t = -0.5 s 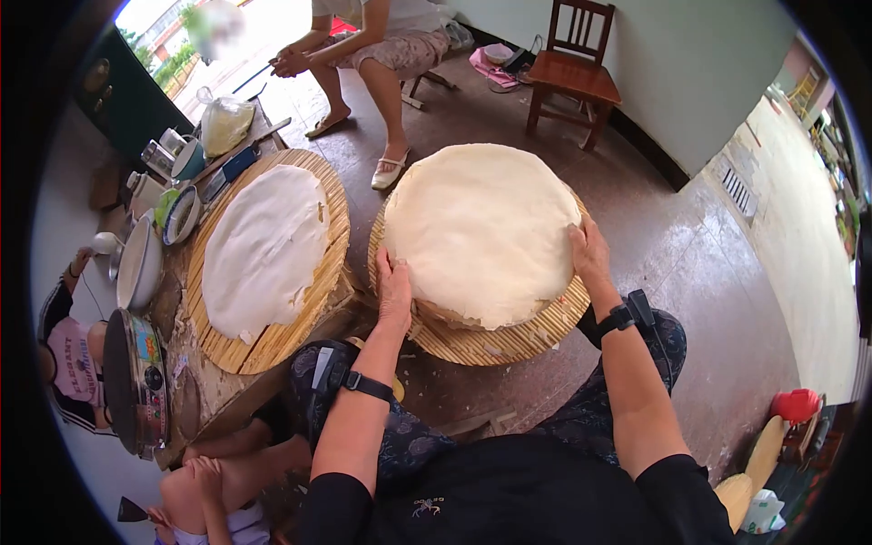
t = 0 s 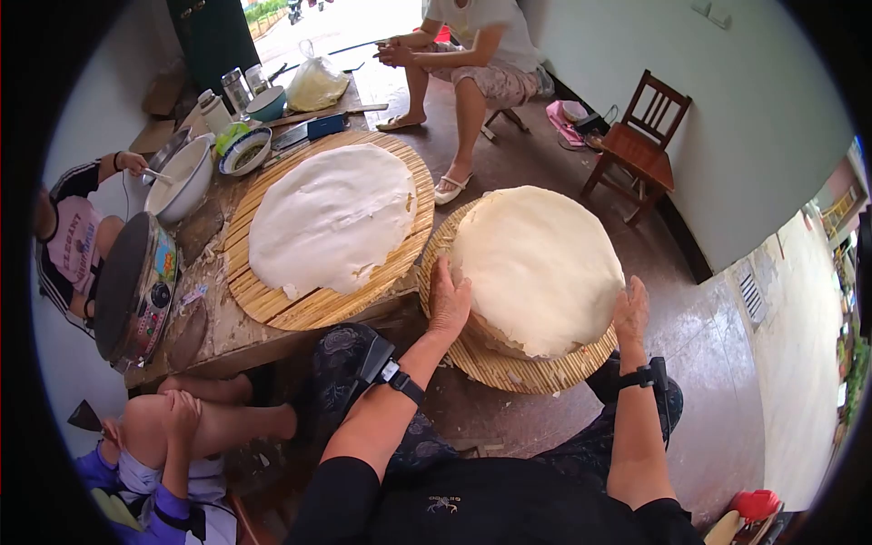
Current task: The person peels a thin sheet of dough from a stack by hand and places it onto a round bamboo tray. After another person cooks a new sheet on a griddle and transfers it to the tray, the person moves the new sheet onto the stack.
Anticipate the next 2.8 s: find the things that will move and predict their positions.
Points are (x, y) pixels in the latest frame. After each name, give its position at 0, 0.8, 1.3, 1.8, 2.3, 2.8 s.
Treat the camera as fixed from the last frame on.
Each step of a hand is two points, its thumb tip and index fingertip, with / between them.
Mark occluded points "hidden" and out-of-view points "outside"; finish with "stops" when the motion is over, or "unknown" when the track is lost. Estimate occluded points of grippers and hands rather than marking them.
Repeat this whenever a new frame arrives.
left hand: (465, 279)/(444, 254) (249, 278)/(237, 270) (245, 284)/(237, 280) stops
right hand: (622, 288)/(633, 276) (437, 207)/(441, 201) (407, 192)/(415, 195) (385, 186)/(390, 197) (390, 188)/(396, 195) (383, 190)/(388, 193)

